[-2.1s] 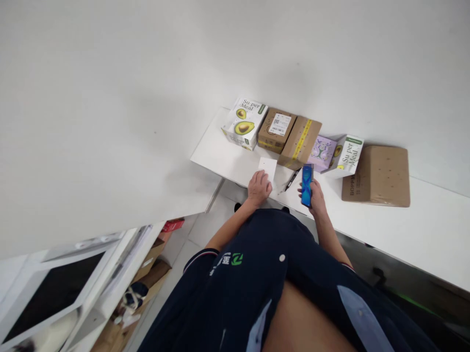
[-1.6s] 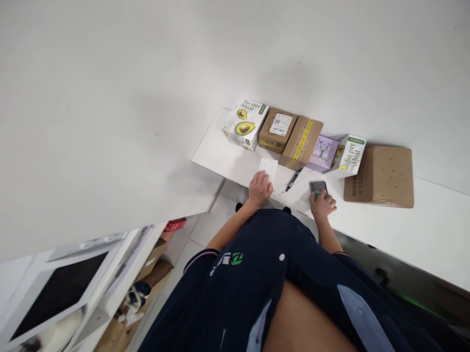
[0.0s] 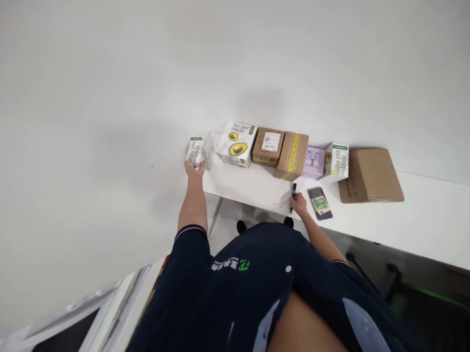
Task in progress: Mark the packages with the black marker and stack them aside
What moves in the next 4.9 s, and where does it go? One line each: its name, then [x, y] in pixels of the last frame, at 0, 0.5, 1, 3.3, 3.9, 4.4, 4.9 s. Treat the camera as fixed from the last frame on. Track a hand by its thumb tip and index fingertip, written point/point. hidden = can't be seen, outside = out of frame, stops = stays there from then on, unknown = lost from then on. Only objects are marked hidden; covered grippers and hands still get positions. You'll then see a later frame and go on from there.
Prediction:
small white Super Meal box: [197, 152] [203, 137] stops
large white avocado Super Meal box: [236, 144] [237, 142] [233, 157] [264, 189] [264, 191] [262, 195] [261, 192]
left hand: [186, 160]/[193, 156] [243, 148]/[233, 139] [244, 170]/[231, 157] unknown
right hand: [292, 198]/[293, 196] [292, 199]/[293, 197] [292, 199]/[292, 197] [284, 191]/[284, 188] [292, 185]/[288, 191] [287, 184]/[284, 188] [282, 189]/[281, 188]

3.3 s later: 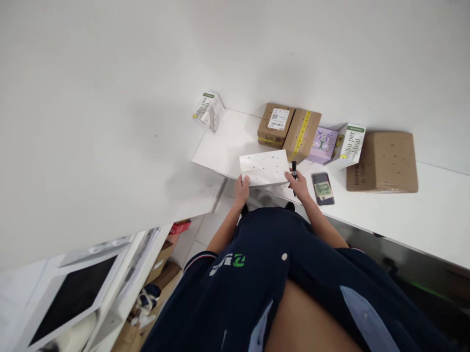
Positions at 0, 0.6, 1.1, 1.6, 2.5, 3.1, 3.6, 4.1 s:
black marker: [295, 177] [299, 176] [297, 172] [291, 173] [313, 173] [273, 173] stops
right hand: [285, 172]/[287, 170] [294, 166]/[290, 173] [289, 164]/[285, 169] [284, 170]/[283, 170] [306, 162]/[302, 166] [267, 170]/[269, 167] [266, 172]/[269, 173] [267, 173]/[268, 173]

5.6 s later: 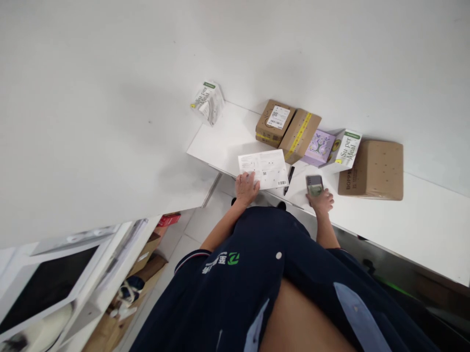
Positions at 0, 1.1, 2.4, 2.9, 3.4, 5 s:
smartphone: [315, 188] [266, 179] [261, 185] [261, 186] [267, 182] [312, 201]
large white avocado Super Meal box: [263, 169] [261, 165] hidden hidden hidden [227, 107]
right hand: [307, 194]/[325, 188] [275, 171]/[258, 178] [267, 176]/[252, 181] [268, 177]/[252, 181] [276, 174]/[259, 177] [314, 199]/[308, 199]

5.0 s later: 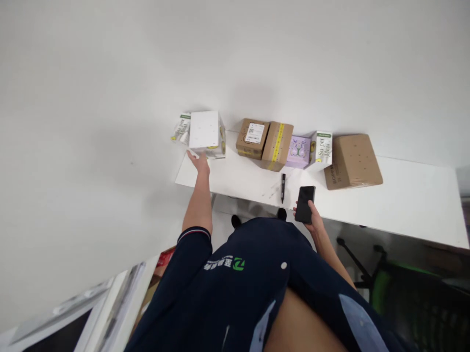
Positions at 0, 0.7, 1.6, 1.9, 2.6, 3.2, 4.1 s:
smartphone: [305, 203] [301, 194] stops
black marker: [283, 188] [283, 188] [283, 188] [285, 188] [257, 171] [291, 177] [267, 183]
small cardboard box with shipping label and yellow tape: [252, 138] [254, 135] [245, 160] [246, 166] [232, 181] [254, 180] hidden
left hand: [206, 150]/[191, 144] [263, 151]/[250, 134] [258, 175]/[241, 161] [248, 184]/[240, 165] unknown
right hand: [307, 200]/[303, 201] [304, 193]/[305, 194] [281, 191]/[283, 194] [279, 187]/[285, 193] [253, 177]/[254, 176] [283, 176]/[283, 182] [255, 182]/[253, 181]

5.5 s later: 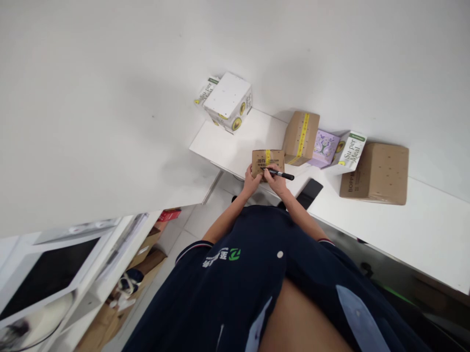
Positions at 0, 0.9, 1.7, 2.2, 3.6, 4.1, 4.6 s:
smartphone: [309, 194] [309, 194] [309, 194] [311, 190] [268, 174] stops
black marker: [278, 173] [294, 172] [288, 178] [295, 172] stops
small cardboard box with shipping label and yellow tape: [268, 163] [267, 164] [268, 166] [269, 165] [278, 161] stops
left hand: [262, 173]/[253, 162] [261, 173]/[254, 164] [262, 173]/[254, 164] [261, 173]/[254, 164] [251, 172]/[263, 172] [252, 174]/[262, 175] [254, 173]/[261, 176]
right hand: [265, 169]/[265, 170] [273, 166]/[274, 169] [286, 181]/[291, 182] [295, 193]/[319, 193] [275, 175]/[274, 171] [274, 177]/[275, 174] [275, 178]/[277, 174]

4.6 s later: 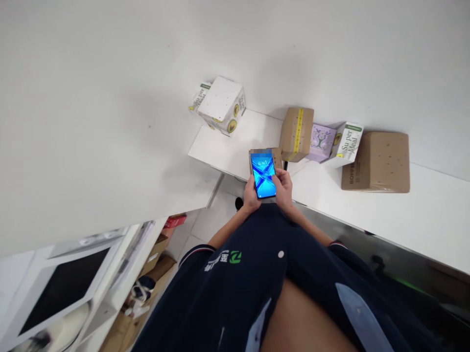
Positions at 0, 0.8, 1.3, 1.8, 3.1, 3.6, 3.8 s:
smartphone: [264, 175] [264, 177] [266, 177] [312, 182] [319, 189] stops
small cardboard box with shipping label and yellow tape: [274, 158] [274, 158] [274, 158] [274, 158] [250, 163] [223, 156] [210, 144]
left hand: [252, 172]/[260, 176] [253, 175]/[258, 179] [257, 175]/[264, 173] [273, 185]/[272, 184] [257, 180]/[236, 165] [239, 172]/[220, 161] [224, 160]/[209, 147]
right hand: [273, 176]/[274, 172] [273, 179]/[274, 175] [265, 186]/[271, 168] [302, 189]/[318, 181] [261, 183]/[263, 172] unknown

